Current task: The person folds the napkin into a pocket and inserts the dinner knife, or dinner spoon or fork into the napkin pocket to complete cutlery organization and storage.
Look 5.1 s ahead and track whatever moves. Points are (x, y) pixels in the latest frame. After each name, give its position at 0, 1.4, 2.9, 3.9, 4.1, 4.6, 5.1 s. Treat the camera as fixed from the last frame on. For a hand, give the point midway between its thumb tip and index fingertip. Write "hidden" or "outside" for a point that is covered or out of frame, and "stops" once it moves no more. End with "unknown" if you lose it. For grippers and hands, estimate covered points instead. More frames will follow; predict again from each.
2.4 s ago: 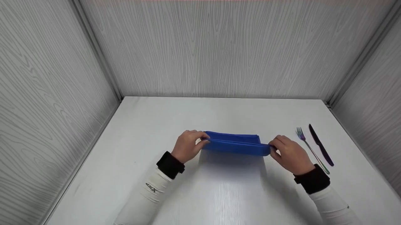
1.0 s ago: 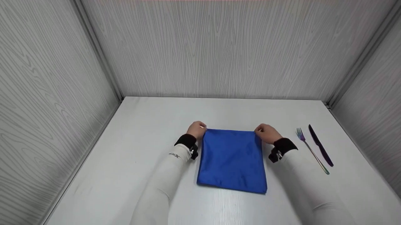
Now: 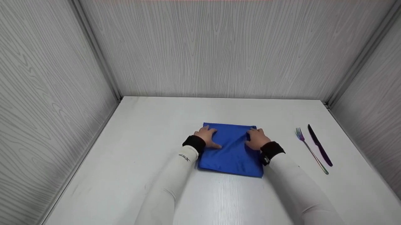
blue cloth napkin: (231, 149) (230, 142) stops
left hand: (216, 135) (217, 158) (221, 158) (220, 155) stops
right hand: (244, 133) (241, 148) (254, 154) (256, 153) stops

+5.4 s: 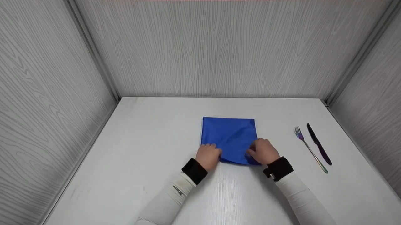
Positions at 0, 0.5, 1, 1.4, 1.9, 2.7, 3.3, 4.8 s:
left hand: (217, 153) (217, 153) (211, 149) (205, 151) (201, 147) (202, 144) (198, 146) (210, 150)
right hand: (245, 149) (244, 152) (248, 149) (253, 145) (255, 148) stops

